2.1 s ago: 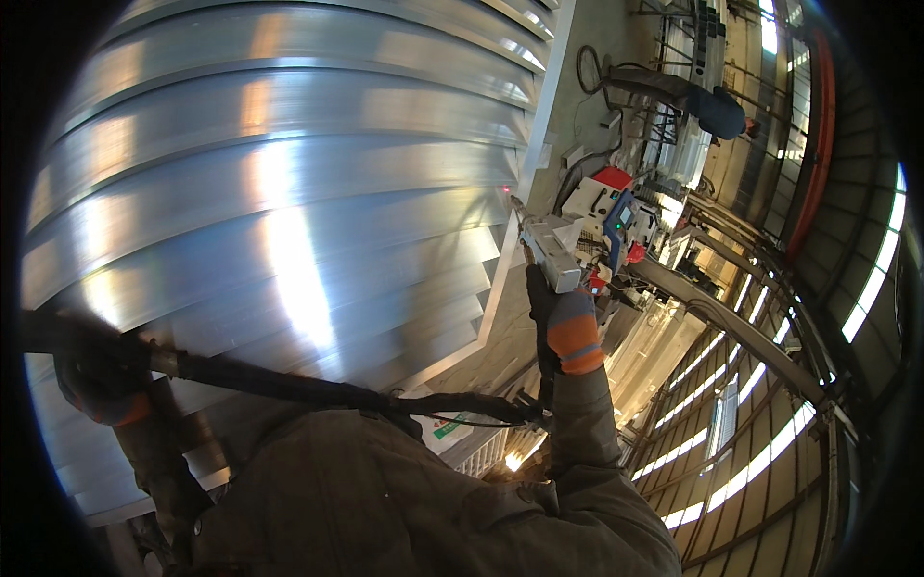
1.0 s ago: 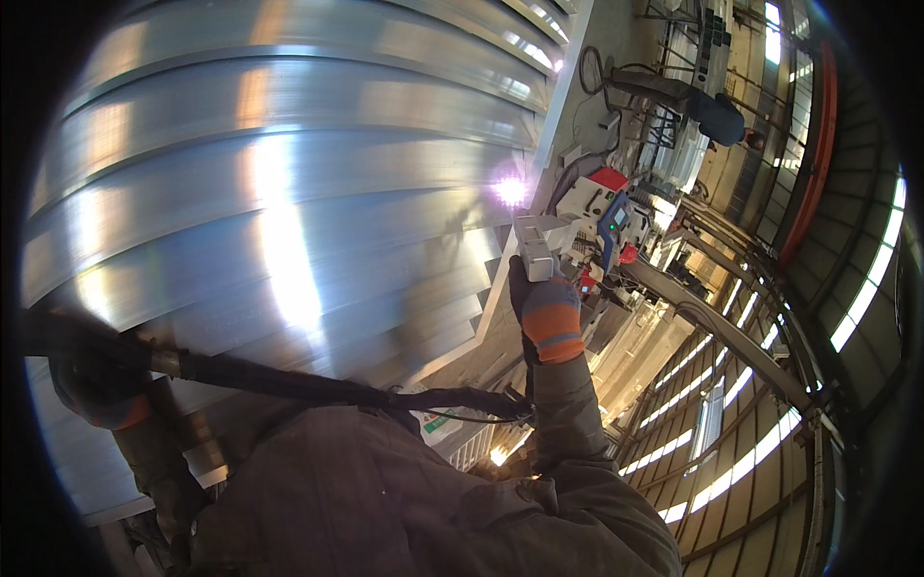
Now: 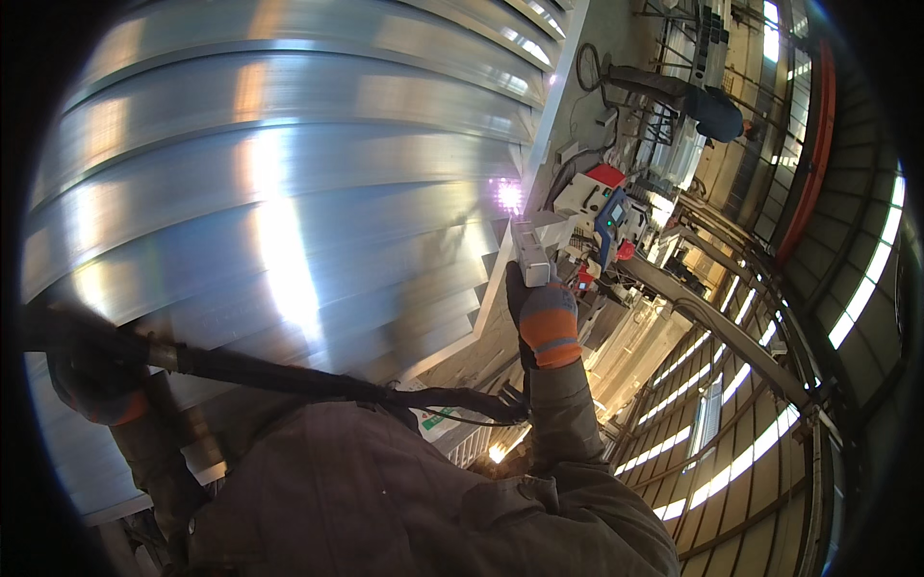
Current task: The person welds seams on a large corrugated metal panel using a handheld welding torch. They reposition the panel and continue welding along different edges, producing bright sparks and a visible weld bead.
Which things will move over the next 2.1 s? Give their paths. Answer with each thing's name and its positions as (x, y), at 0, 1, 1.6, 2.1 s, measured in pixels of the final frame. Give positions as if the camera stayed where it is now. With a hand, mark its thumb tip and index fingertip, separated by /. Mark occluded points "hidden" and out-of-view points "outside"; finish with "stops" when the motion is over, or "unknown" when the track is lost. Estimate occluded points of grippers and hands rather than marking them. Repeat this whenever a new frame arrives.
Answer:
silver handheld welding torch: (530, 252) (539, 278) (538, 295) (530, 266)
black sleeved torch cable: (274, 376) (266, 370) (245, 348) (250, 358)
left hand: (117, 325)/(65, 323) (117, 318)/(86, 313) (50, 320)/(46, 306) (93, 403)/(76, 410)
right hand: (513, 268)/(529, 269) (519, 294)/(535, 287) (512, 319)/(515, 313) (509, 287)/(522, 274)

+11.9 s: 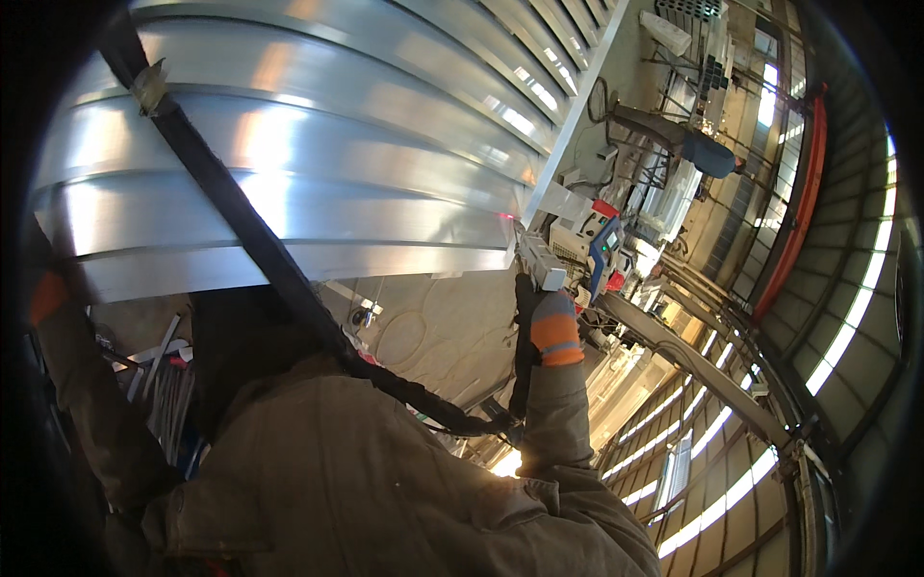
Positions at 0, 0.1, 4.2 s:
silver handheld welding torch: (540, 261) (536, 258) (597, 314)
black sleeved torch cable: (260, 245) (257, 248) (255, 282)
right hand: (529, 293)/(532, 302) (514, 278)/(526, 290) (573, 318)/(565, 322)

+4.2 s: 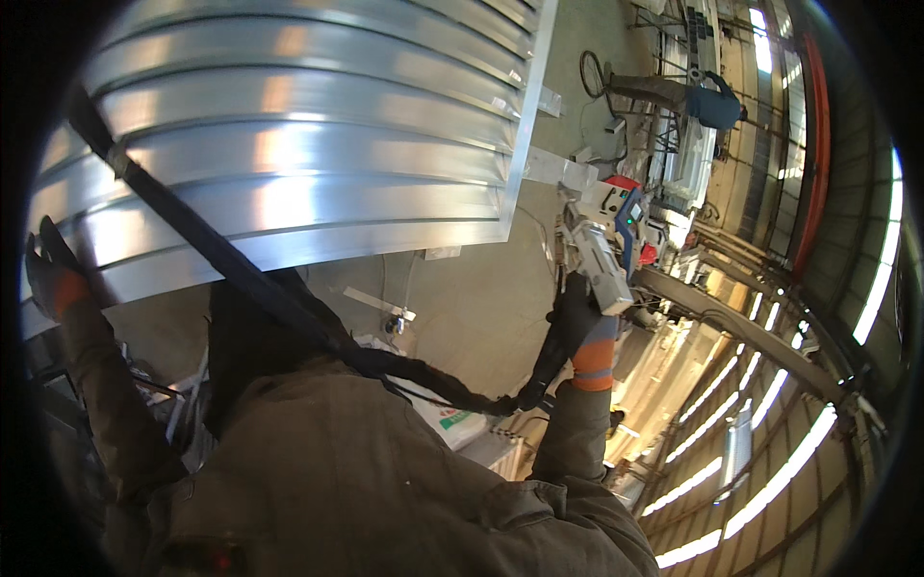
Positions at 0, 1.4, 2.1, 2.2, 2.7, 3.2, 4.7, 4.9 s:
silver handheld welding torch: (599, 268) (619, 315) (585, 168) (592, 137) (636, 64) (613, 195) (690, 82) (698, 48)
black sleeved torch cable: (253, 284) (540, 267) (538, 209) (554, 186) (643, 122) (647, 119) outside outside
right hand: (573, 275)/(567, 282) (622, 323)/(620, 310) (600, 245)/(589, 228) (596, 233)/(585, 221) (577, 243)/(568, 245) (595, 200)/(592, 201) outside outside

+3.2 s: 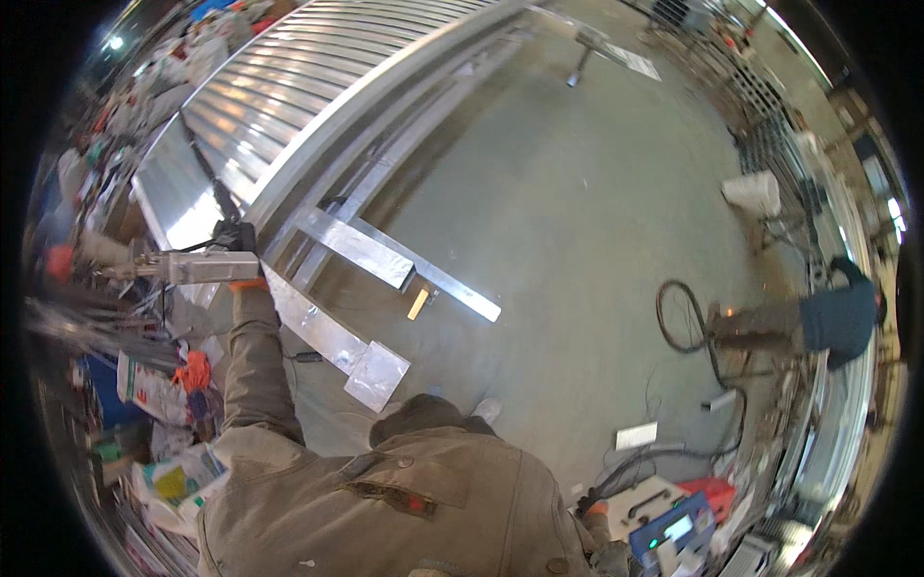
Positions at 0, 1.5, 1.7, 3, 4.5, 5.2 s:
silver handheld welding torch: (202, 267) (361, 115) (357, 69) (317, 51) (250, 130) (256, 144)
black sleeved torch cable: (214, 180) (325, 62) (331, 36) (375, 9) (298, 63) (301, 70)
left hand: (247, 231)/(240, 217) (368, 83)/(353, 92) (381, 44)/(363, 54) (375, 32)/(370, 36) (334, 217)/(333, 235) (332, 226)/(345, 230)
right hand: (576, 490)/(577, 491) (309, 62)/(304, 89) (312, 55)/(309, 65) (344, 36)/(328, 42) (260, 125)/(265, 129) (265, 138)/(271, 141)

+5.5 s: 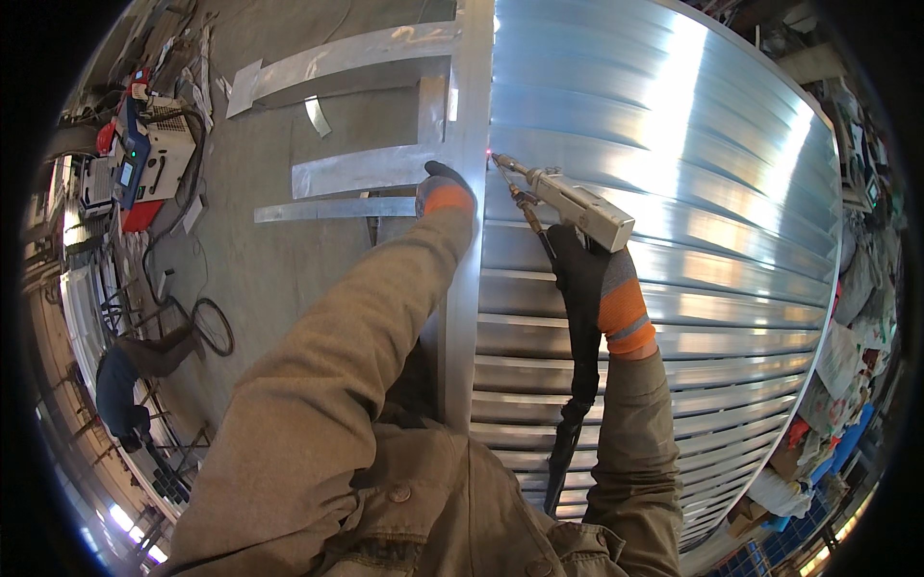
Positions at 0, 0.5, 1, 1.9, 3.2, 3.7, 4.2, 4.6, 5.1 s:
silver handheld welding torch: (582, 211) (580, 209) (579, 210) (577, 193) (590, 197) (583, 199) (580, 198) (580, 200) (577, 192)
black sleeved torch cable: (575, 415) (572, 408) (569, 411) (587, 419) (586, 426) (580, 415) (581, 416) (583, 414) (594, 417)
left hand: (436, 176)/(441, 194) (436, 165)/(434, 188) (444, 191)/(441, 170) (452, 202)/(443, 176) (432, 197)/(432, 183) (429, 195)/(430, 182) (433, 196)/(435, 178) (446, 190)/(439, 174) (445, 198)/(443, 174)
right hand: (555, 231)/(554, 239) (554, 231)/(553, 241) (553, 228)/(555, 245) (551, 219)/(555, 227) (563, 214)/(564, 229) (558, 216)/(556, 232) (562, 220)/(559, 239) (552, 215)/(557, 236) (549, 208)/(545, 210)

